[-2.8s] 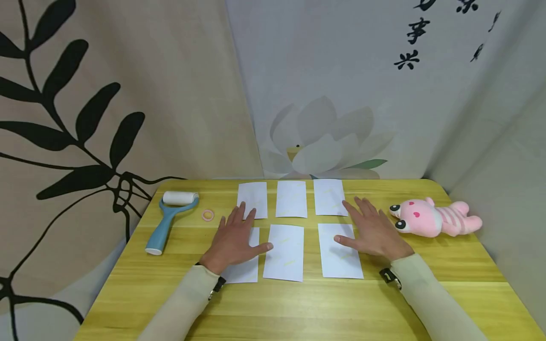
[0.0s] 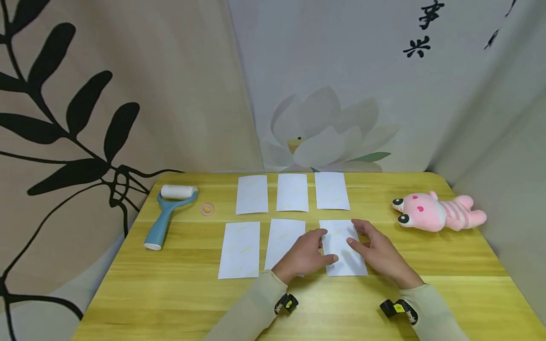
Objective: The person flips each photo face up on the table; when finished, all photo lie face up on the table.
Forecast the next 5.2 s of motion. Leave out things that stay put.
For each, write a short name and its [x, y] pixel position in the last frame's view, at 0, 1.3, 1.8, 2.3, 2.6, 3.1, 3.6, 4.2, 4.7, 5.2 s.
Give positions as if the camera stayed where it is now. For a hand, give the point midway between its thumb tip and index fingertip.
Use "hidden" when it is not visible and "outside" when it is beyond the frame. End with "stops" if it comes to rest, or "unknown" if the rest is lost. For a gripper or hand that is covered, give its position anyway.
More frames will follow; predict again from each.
family photo: [343, 247] [345, 245] [344, 239] [342, 236] [341, 234] [342, 235] [341, 243] stops
left hand: [326, 243] [328, 242] [339, 231] [326, 230] [320, 227] [318, 226] [319, 234] [318, 232] [295, 226] [278, 230]
right hand: [345, 229] [346, 221] [337, 220] [334, 220] [345, 215] [352, 222] [351, 232] [350, 232] [333, 226] [306, 229]

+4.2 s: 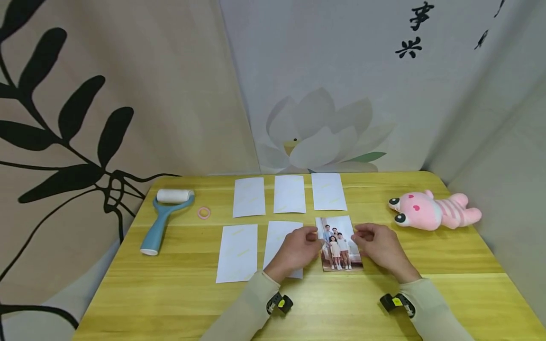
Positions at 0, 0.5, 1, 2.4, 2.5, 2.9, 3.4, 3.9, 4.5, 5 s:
dog photo: [283, 248] [283, 248] [283, 248] [294, 239] [294, 236] [298, 230] [300, 229] [294, 225] [296, 229] [292, 238]
left hand: [315, 233] [292, 228] [275, 232] [281, 241] [282, 238] [292, 225] [289, 224] [279, 223] [272, 224] [271, 230]
right hand: [348, 232] [330, 227] [304, 230] [299, 232] [298, 232] [291, 229] [289, 229] [307, 216] [308, 222] [305, 229]

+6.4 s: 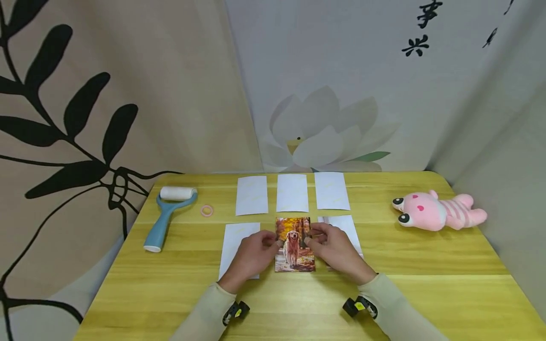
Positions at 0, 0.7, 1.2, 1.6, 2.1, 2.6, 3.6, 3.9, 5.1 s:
family photo: [239, 251] [239, 251] [239, 251] [241, 250] [241, 250] [241, 249] [239, 252] [237, 253] [245, 237]
left hand: [273, 238] [236, 236] [226, 237] [230, 241] [229, 243] [230, 241] [234, 237] [233, 236] [238, 227]
right hand: [302, 232] [267, 234] [250, 243] [246, 245] [245, 243] [247, 242] [249, 237] [244, 246] [239, 234]

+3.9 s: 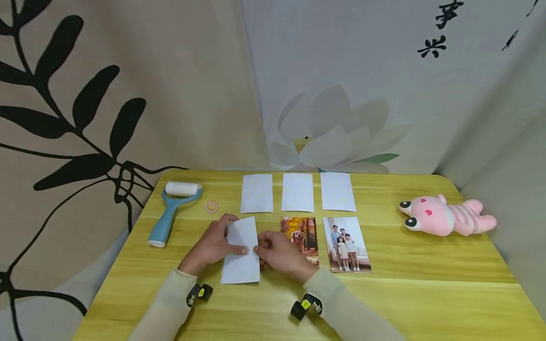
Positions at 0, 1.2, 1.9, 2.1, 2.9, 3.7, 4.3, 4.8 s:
family photo: [241, 251] [250, 236] [252, 234] [250, 238] [247, 244] stops
left hand: [238, 234] [244, 226] [231, 224] [228, 227] [232, 241] [256, 225] [292, 201] [314, 194]
right hand: [248, 245] [244, 233] [263, 226] [260, 229] [259, 238] [282, 223] [314, 200] [340, 186]

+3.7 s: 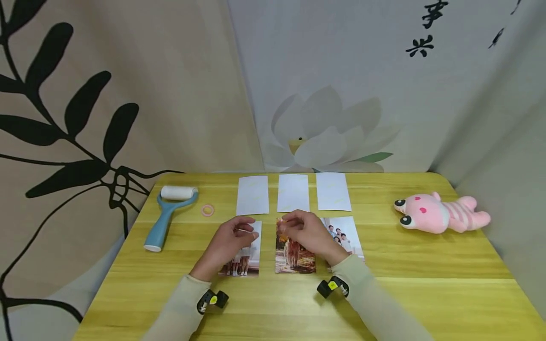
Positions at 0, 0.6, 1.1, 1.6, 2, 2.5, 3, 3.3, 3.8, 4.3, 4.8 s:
close-up portrait photo of a man: [334, 191] [334, 191] [334, 191] [335, 192] [335, 192] [333, 191] [337, 186] [339, 184] [338, 179] [336, 179] [333, 188]
left hand: [251, 227] [286, 202] [309, 195] [316, 191] [314, 191] [318, 190] [330, 185] [337, 185] [323, 182] [315, 186] [314, 191]
right hand: [277, 224] [308, 200] [335, 186] [343, 187] [340, 189] [333, 191] [332, 184] [335, 181] [344, 178] [343, 178] [344, 189]

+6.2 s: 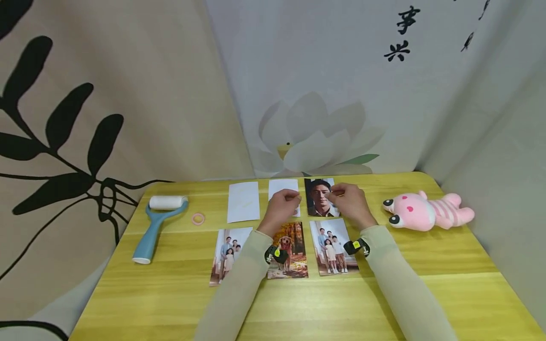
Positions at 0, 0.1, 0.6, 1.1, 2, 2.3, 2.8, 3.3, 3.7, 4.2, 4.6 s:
photo of a man in a dark sweater: [284, 197] [284, 197] [284, 197] [284, 197] [283, 198] [282, 197] [281, 195] [283, 190] [287, 187] [291, 186] [286, 186]
left hand: [295, 195] [289, 194] [270, 193] [271, 196] [270, 196] [270, 195] [271, 198] [276, 193] [279, 183] [276, 184] [270, 184]
right hand: [323, 192] [318, 191] [291, 191] [288, 193] [285, 192] [286, 192] [286, 190] [283, 186] [279, 182] [283, 181] [300, 179]

